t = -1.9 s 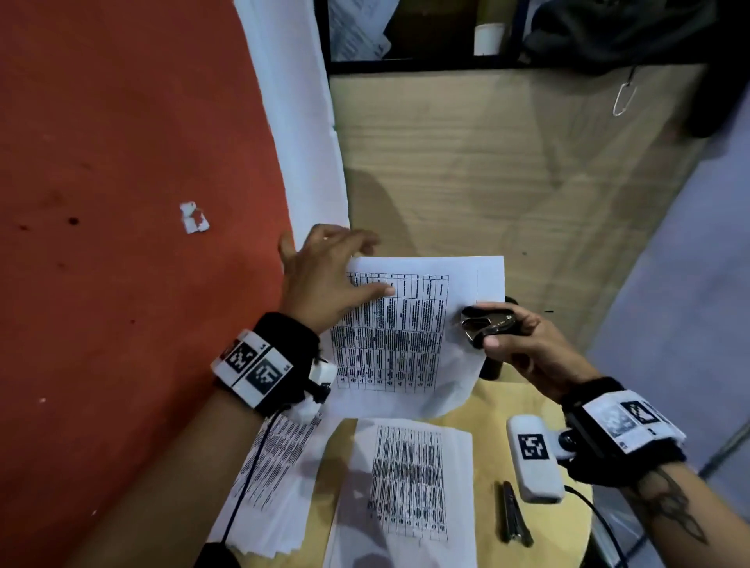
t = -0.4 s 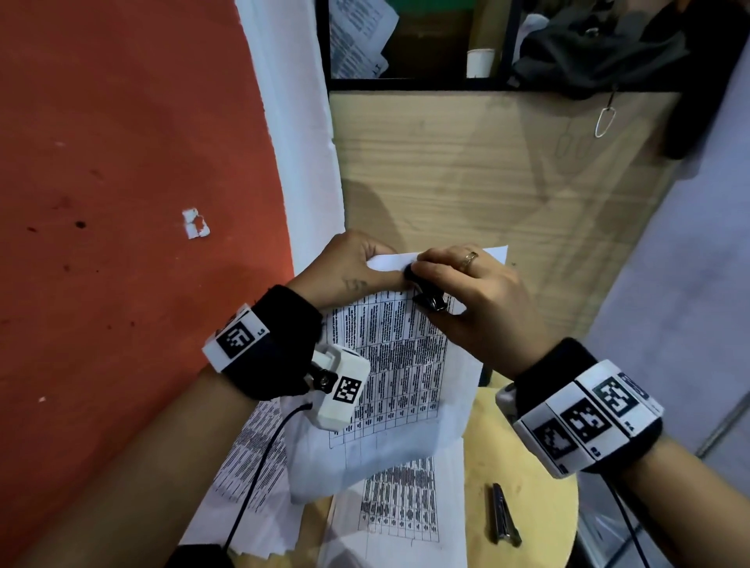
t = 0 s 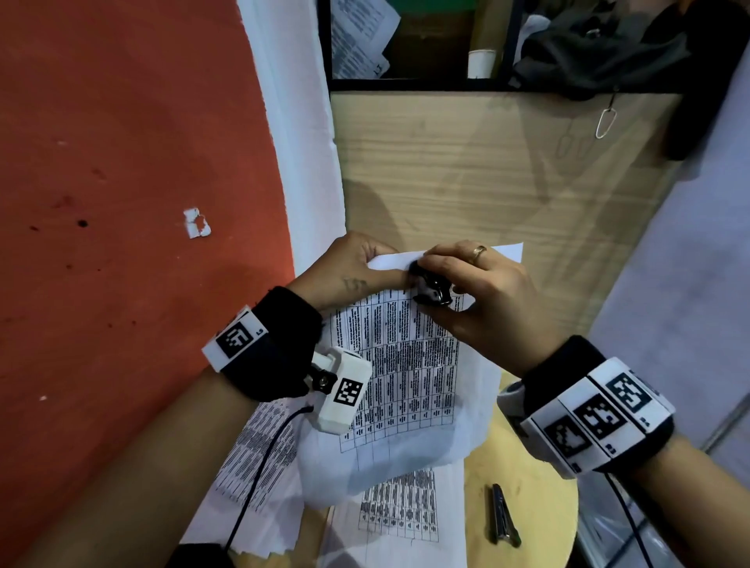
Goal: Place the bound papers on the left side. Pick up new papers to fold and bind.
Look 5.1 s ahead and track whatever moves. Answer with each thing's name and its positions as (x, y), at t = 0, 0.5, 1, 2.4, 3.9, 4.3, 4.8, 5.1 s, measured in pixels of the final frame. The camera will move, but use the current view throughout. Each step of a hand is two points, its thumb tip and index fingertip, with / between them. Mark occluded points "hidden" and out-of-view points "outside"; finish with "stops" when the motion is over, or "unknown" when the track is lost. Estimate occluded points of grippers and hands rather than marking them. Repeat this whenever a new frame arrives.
black staple remover: (431, 286) (431, 287) (426, 289) (428, 310) (420, 292) (422, 291) (437, 282) (453, 293)
set of printed sheets: (401, 365) (390, 370) (395, 370) (357, 357) (380, 373) (383, 376) (393, 369) (376, 362)
left hand: (429, 279)/(404, 286) (429, 283)/(414, 288) (413, 294)/(409, 293) (386, 289)/(382, 285) (417, 282)/(397, 290) (410, 288)/(395, 293) (405, 282)/(407, 281) (390, 279)/(386, 282)
right hand: (420, 295)/(418, 265) (420, 290)/(419, 266) (413, 286)/(415, 274) (412, 326)/(418, 294) (414, 295)/(408, 272) (411, 294)/(412, 277) (412, 293)/(419, 270) (427, 301)/(438, 279)

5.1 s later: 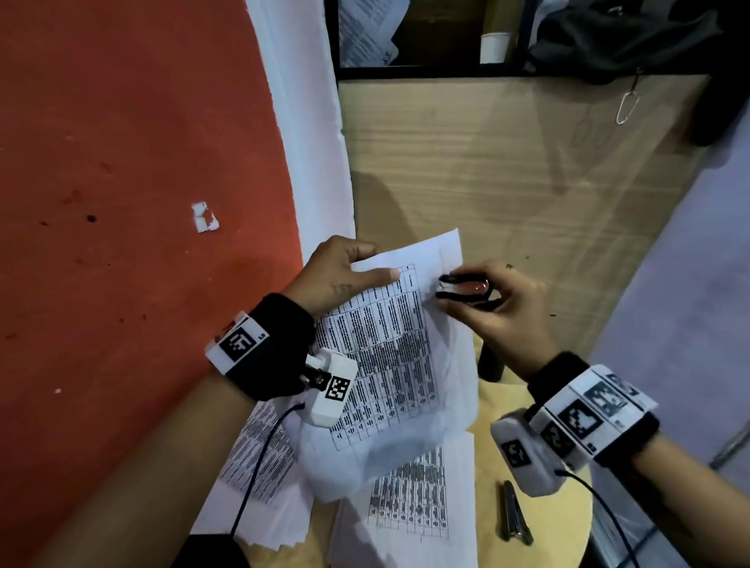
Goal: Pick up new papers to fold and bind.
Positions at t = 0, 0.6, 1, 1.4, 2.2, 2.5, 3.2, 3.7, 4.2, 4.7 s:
black staple remover: (465, 288) (463, 419) (454, 463) (454, 475) (456, 474) (458, 474) (469, 405) (476, 362) (499, 365) (500, 372)
set of printed sheets: (384, 361) (303, 385) (292, 400) (311, 411) (286, 464) stops
set of printed sheets: (408, 506) (408, 506) (408, 506) (408, 506) (408, 506) (431, 401) (422, 390) (414, 356) (426, 361) (431, 355)
left hand: (399, 274)/(395, 277) (331, 325)/(303, 322) (304, 395)/(289, 382) (301, 397)/(307, 379) (379, 442)/(363, 442) (375, 465)/(355, 418) (368, 418)/(365, 409) (393, 327)/(351, 264) (418, 306)/(402, 305) (425, 296)/(411, 291)
right hand: (438, 297)/(449, 274) (446, 427)/(453, 421) (437, 470)/(443, 463) (433, 481)/(443, 474) (436, 476)/(447, 470) (437, 473)/(447, 468) (463, 414)/(460, 398) (478, 382)/(466, 352) (506, 394)/(488, 349) (502, 403)/(486, 355)

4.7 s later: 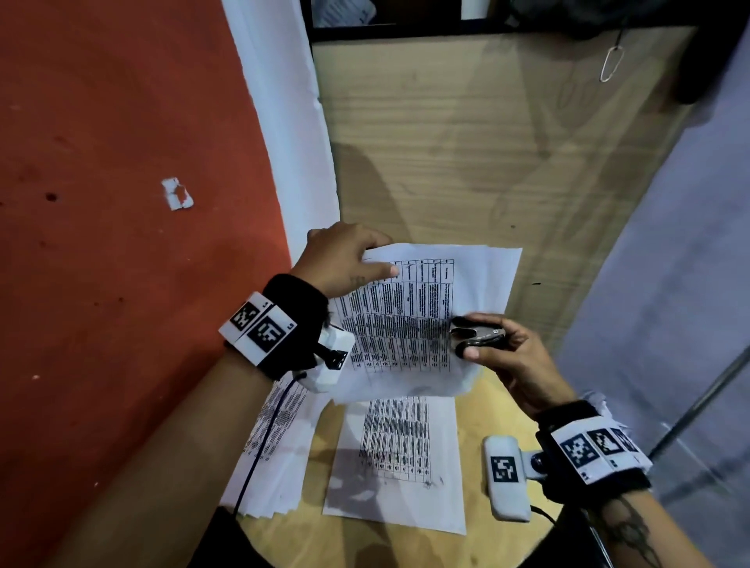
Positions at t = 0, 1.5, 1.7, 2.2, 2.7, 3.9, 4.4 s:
black staple remover: (477, 335) (409, 296) (408, 297) (416, 292) (416, 291) (433, 306) (425, 318)
set of printed sheets: (408, 321) (382, 355) (379, 358) (389, 358) (386, 359) (342, 359) (349, 357)
left hand: (402, 263)/(388, 259) (398, 286)/(387, 287) (398, 292)/(389, 288) (403, 291)/(398, 283) (403, 281)/(389, 285) (359, 303)/(337, 301) (368, 303)/(345, 304)
right hand: (477, 365)/(464, 320) (403, 295)/(394, 271) (403, 297)/(392, 277) (401, 294)/(399, 271) (403, 287)/(404, 268) (420, 311)/(428, 297) (406, 336)/(413, 312)

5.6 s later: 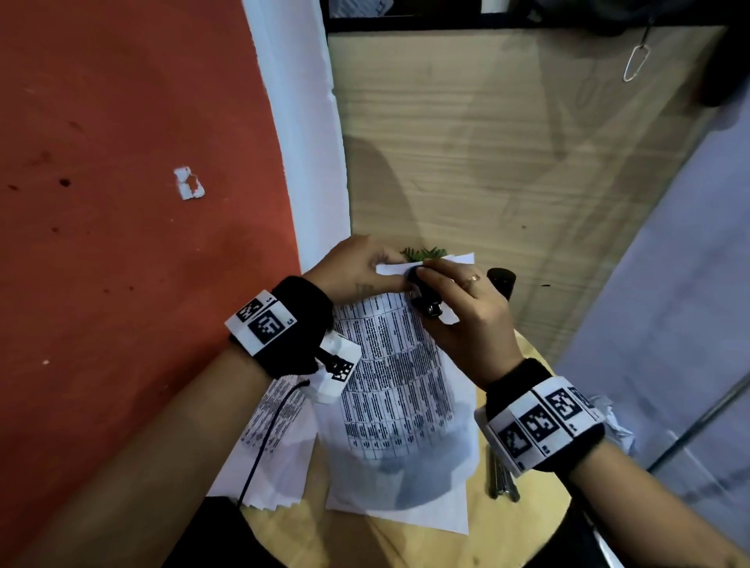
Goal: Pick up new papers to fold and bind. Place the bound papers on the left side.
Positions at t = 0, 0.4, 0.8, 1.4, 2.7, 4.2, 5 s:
black staple remover: (425, 294) (424, 294) (424, 294) (424, 301) (453, 313) (453, 376) (460, 449)
set of printed sheets: (396, 375) (398, 382) (390, 383) (394, 392) (365, 347) (300, 366) (261, 416)
left hand: (420, 280)/(410, 288) (419, 281)/(414, 286) (419, 285)/(406, 289) (408, 298)/(394, 294) (394, 258)/(373, 263) (256, 345)/(259, 335) (356, 397)/(337, 386)
right hand: (423, 301)/(423, 271) (417, 295)/(417, 268) (418, 296)/(410, 273) (413, 297)/(407, 281) (433, 319)/(447, 310) (449, 369)/(453, 369) (454, 443)/(451, 448)

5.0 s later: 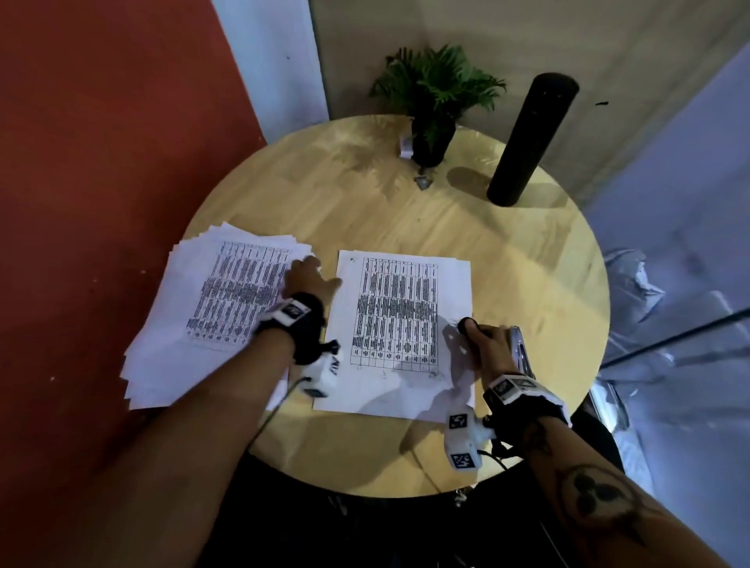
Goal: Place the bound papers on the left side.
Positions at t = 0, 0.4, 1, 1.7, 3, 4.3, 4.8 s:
black staple remover: (468, 330) (468, 329) (486, 309) (512, 207) hidden (600, 66) hidden
set of printed sheets: (395, 328) (397, 327) (395, 310) (383, 240) (491, 343) (473, 345) (484, 331)
left hand: (340, 280)/(315, 266) (371, 300)/(360, 299) (349, 288)/(345, 272) (316, 191)/(275, 118) unknown
right hand: (461, 325)/(458, 328) (460, 324)/(461, 328) (473, 312)/(476, 305) (475, 247)/(476, 183) unknown

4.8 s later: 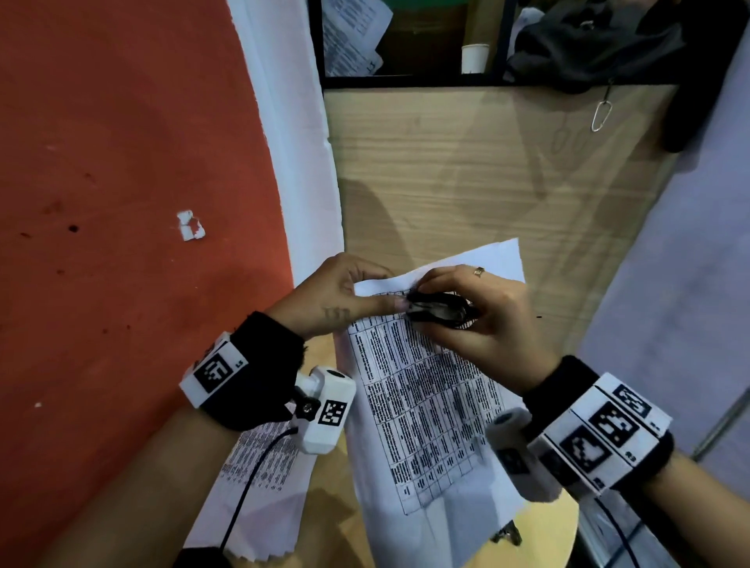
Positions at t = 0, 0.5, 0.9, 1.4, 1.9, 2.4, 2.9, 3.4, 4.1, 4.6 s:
black staple remover: (439, 308) (445, 305) (445, 346) (427, 335) (435, 328) (424, 317) (423, 321) (421, 321) (416, 322) (427, 314)
set of printed sheets: (428, 404) (403, 365) (379, 352) (377, 363) (386, 378) (389, 383) (385, 384) (381, 385) (378, 389) (385, 386)
left hand: (414, 304)/(416, 302) (398, 289)/(383, 297) (384, 297)/(378, 295) (395, 318)/(389, 311) (422, 308)/(407, 308) (412, 306)/(404, 307) (416, 308)/(401, 313) (412, 301)/(393, 308) (402, 317)/(392, 315) (405, 306)/(406, 304)
right hand: (416, 320)/(420, 293) (422, 307)/(432, 292) (434, 357)/(441, 345) (416, 354)/(413, 322) (423, 347)/(425, 317) (417, 323)/(414, 296) (419, 322)/(411, 301) (414, 321)/(406, 303) (413, 325)/(403, 304) (407, 322)/(413, 301)

